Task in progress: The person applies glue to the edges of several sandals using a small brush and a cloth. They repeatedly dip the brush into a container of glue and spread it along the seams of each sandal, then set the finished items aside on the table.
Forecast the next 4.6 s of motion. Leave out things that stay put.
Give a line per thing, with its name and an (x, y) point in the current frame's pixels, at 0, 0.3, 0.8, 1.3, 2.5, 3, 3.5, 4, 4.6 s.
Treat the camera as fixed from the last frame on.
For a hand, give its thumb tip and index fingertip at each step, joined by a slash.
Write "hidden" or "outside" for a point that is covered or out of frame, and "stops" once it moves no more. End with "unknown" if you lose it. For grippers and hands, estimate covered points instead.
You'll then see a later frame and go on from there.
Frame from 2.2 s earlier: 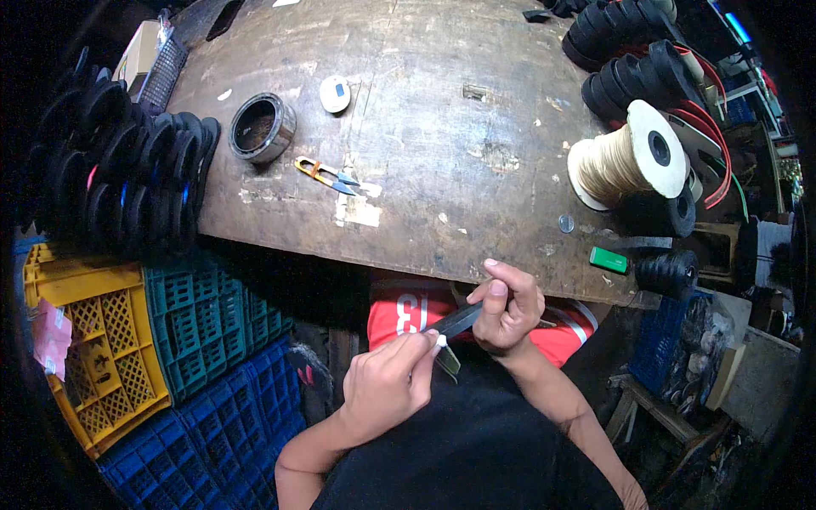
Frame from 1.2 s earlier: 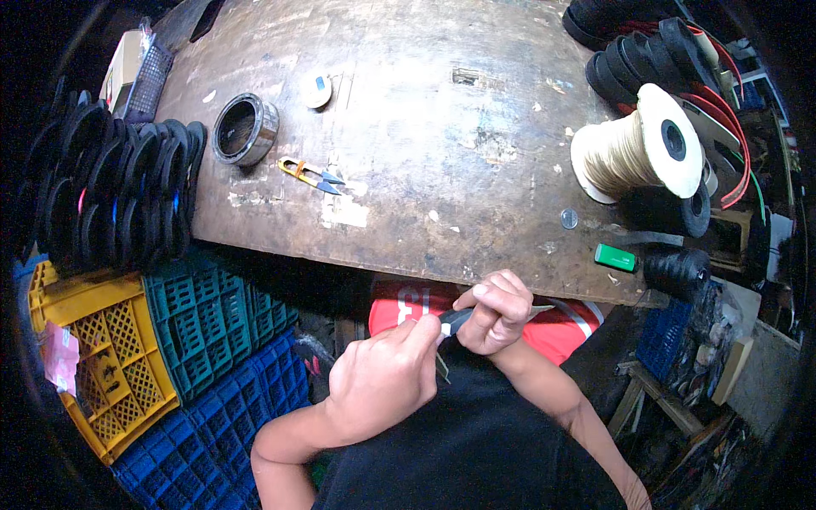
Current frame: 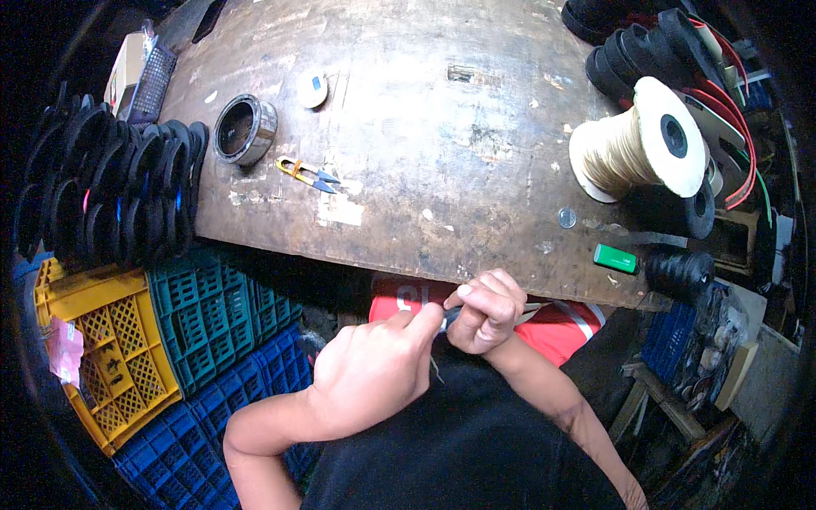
black sandal with green straps: (451, 317) (453, 317) (446, 321) (461, 318) (466, 310) (448, 330) (448, 335) (445, 318) (434, 315)
small white and yellow brush: (441, 326) (444, 326) (435, 329) hidden hidden (361, 342) (396, 332) (423, 328) hidden
left hand: (423, 342)/(419, 332) (423, 339)/(422, 327) (423, 342)/(418, 332) (431, 346)/(426, 334) (435, 340)/(434, 326) (380, 327)/(378, 326) (410, 326)/(410, 324) (417, 340)/(411, 335) (401, 340)/(405, 327)
right hand: (464, 291)/(463, 289) (462, 291)/(462, 287) (468, 287)/(467, 284) (481, 285)/(482, 282) (489, 284)/(536, 260) (504, 283)/(521, 252) (472, 323)/(483, 311) (463, 293)/(457, 284) (445, 294)/(443, 281)

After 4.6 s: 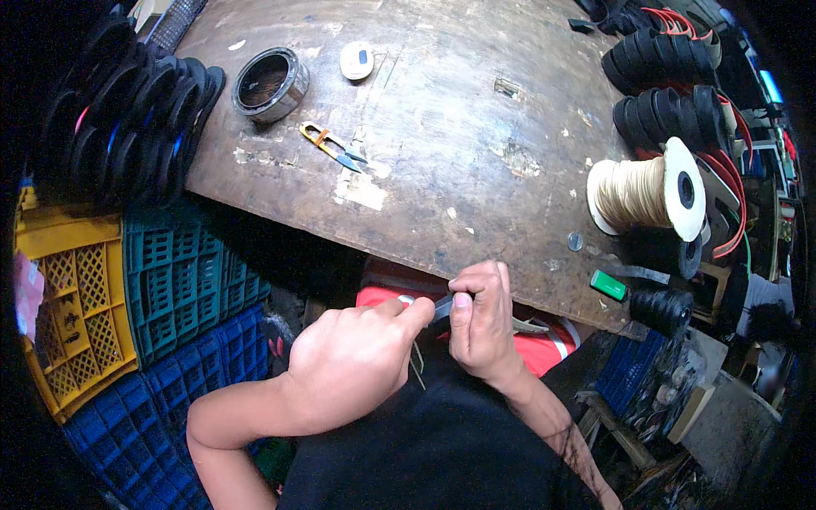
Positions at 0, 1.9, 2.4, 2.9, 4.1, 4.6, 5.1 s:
black sandal with green straps: (440, 314) (448, 325) (455, 329) (456, 321) (462, 324) (482, 322) (468, 268)
small white and yellow brush: hidden (364, 334) (419, 343) (428, 334) (369, 287) (376, 277) (336, 244)
left hand: (406, 335)/(413, 322) (381, 328)/(378, 321) (414, 351)/(413, 341) (422, 347)/(416, 339) (379, 286)/(376, 280) (379, 273)/(387, 258) (334, 239)/(341, 219)
right hand: (454, 294)/(455, 281) (430, 328)/(479, 264) (508, 283)/(518, 255) (503, 277)/(510, 255) (458, 314)/(487, 260) (545, 344)/(573, 300) (528, 263)/(551, 225)

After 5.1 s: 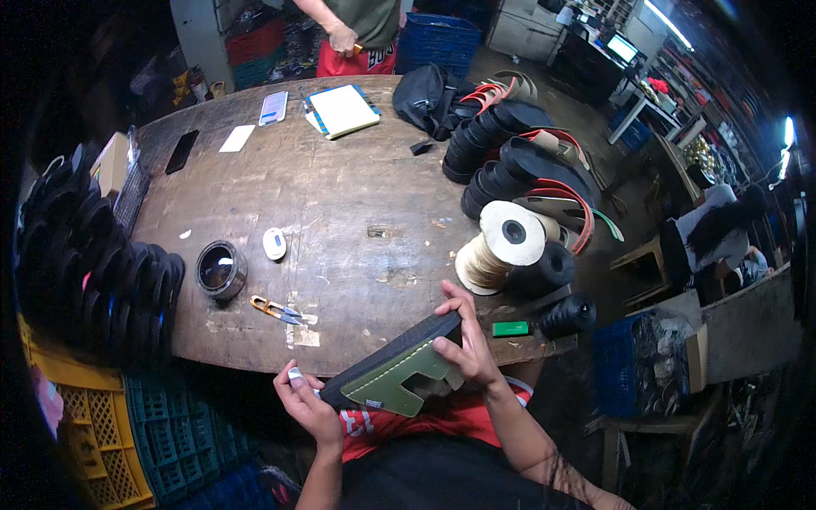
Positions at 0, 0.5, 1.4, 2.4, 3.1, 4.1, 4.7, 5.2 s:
black sandal with green straps: (393, 365) (394, 362) (397, 361) (383, 325) (392, 318) (390, 322) (387, 320) (391, 314)
small white and yellow brush: (298, 379) (294, 373) (309, 359) (342, 392) (345, 379) (342, 380) (339, 383) (354, 383)
left hand: (295, 375)/(296, 361) (292, 372)/(293, 357) (308, 354)/(306, 340) (340, 408)/(340, 392) (337, 398)/(339, 386) (335, 401)/(334, 387) (335, 398)/(335, 393) (346, 398)/(345, 388)
right hand: (430, 343)/(439, 311) (454, 308)/(435, 315) (459, 316)/(441, 306) (371, 353)/(359, 348) (363, 359)/(357, 352) stops

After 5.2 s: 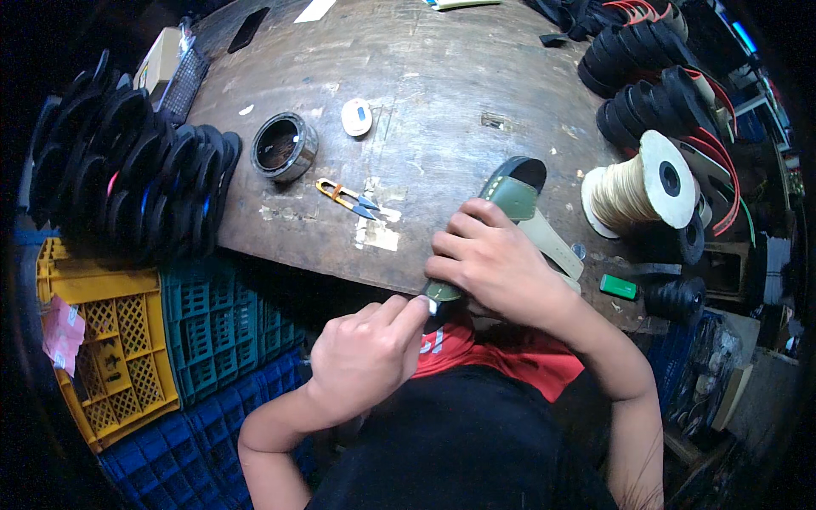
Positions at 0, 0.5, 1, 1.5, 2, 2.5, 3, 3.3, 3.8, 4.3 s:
black sandal with green straps: (495, 229) (490, 230) (490, 234) (491, 235) (496, 249) (495, 252) (562, 281) (578, 315) (578, 308) (560, 288)
small white and yellow brush: (430, 309) (431, 306) (426, 309) (428, 307) (395, 320) (426, 309) (408, 307) (419, 323) (421, 321) (431, 333)
left hand: (416, 325)/(418, 312) (413, 319)/(417, 308) (411, 322)/(414, 312) (408, 324)/(412, 313) (385, 333)/(390, 319) (450, 321)/(434, 297) (404, 306)/(412, 290) (426, 313)/(432, 316) (422, 313)/(429, 323) (427, 324)/(435, 324)
right hand: (449, 276)/(442, 270) (443, 277)/(441, 270) (443, 277)/(439, 271) (444, 278)/(437, 270) (457, 286)/(450, 278) (481, 291)/(461, 273) (574, 255)/(590, 236) (636, 262)/(612, 246) (615, 256)/(585, 235) (603, 241)/(582, 220)

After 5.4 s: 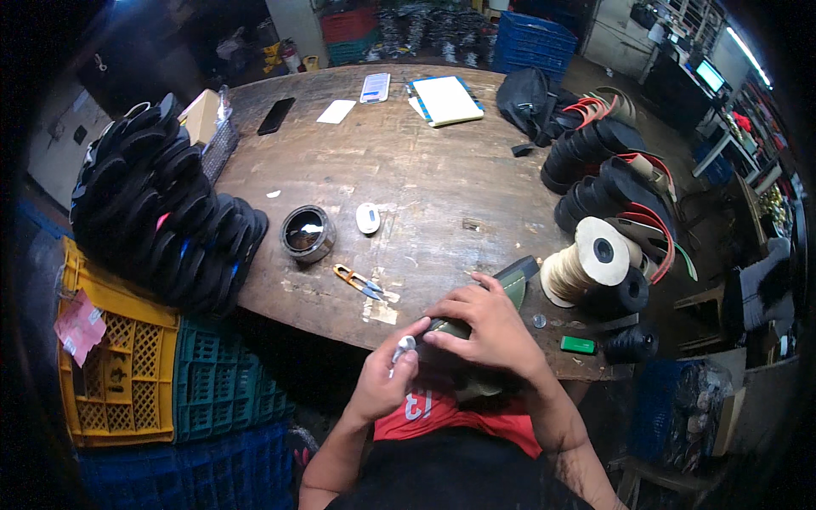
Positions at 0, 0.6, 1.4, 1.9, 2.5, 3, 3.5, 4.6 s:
black sandal with green straps: (482, 306) (471, 292) (465, 290) (464, 291) (465, 289) (478, 296) (473, 295) (479, 318)
small white and yellow brush: (402, 352) (384, 296) (294, 232) (288, 223) (407, 333) (398, 353) (399, 351) (430, 349)
left hand: (413, 352)/(419, 321) (392, 291)/(391, 288) (294, 236)/(296, 227) (288, 227)/(290, 218) (391, 347)/(405, 325) (387, 361)/(396, 347) (385, 362)/(396, 344) (436, 348)/(437, 331)
right hand: (427, 342)/(431, 314) (417, 309)/(424, 289) (423, 290)/(422, 285) (429, 279)/(422, 271) (423, 283)/(418, 266) (424, 313)/(417, 286) (421, 310)/(418, 298) (471, 315)/(504, 248)

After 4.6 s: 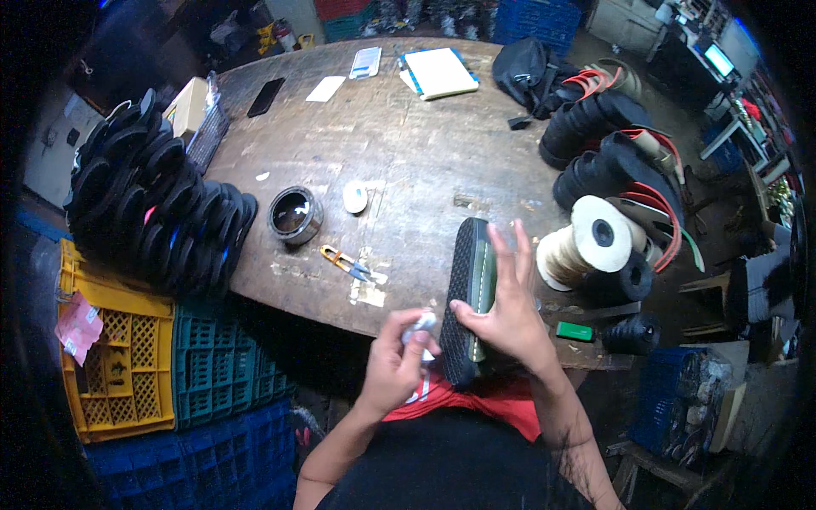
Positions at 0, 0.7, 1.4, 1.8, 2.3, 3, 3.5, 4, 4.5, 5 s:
black sandal with green straps: (469, 301) (452, 302) (447, 316) (442, 314) (444, 315) (445, 315) (458, 317) (466, 316) (450, 269) (463, 256)
small white and yellow brush: (418, 333) (372, 333) (404, 322) (419, 310) (424, 308) (424, 307) (379, 345) (441, 293) (323, 335) (311, 279)
left hand: (424, 332)/(425, 314) (376, 336)/(378, 315) (406, 325)/(409, 312) (405, 322)/(412, 307) (404, 329)/(415, 304) (411, 322)/(420, 295) (380, 353)/(382, 334) (420, 309)/(426, 291) (328, 328)/(331, 323) (302, 263)/(301, 256)
right hand: (461, 297)/(495, 227) (454, 327)/(429, 267) (446, 346)/(437, 291) (452, 345)/(433, 289) (459, 341)/(436, 288) (463, 339)/(440, 286) (476, 344)/(458, 302) (480, 336)/(455, 304) (486, 306)/(467, 292) (430, 321)/(422, 290)

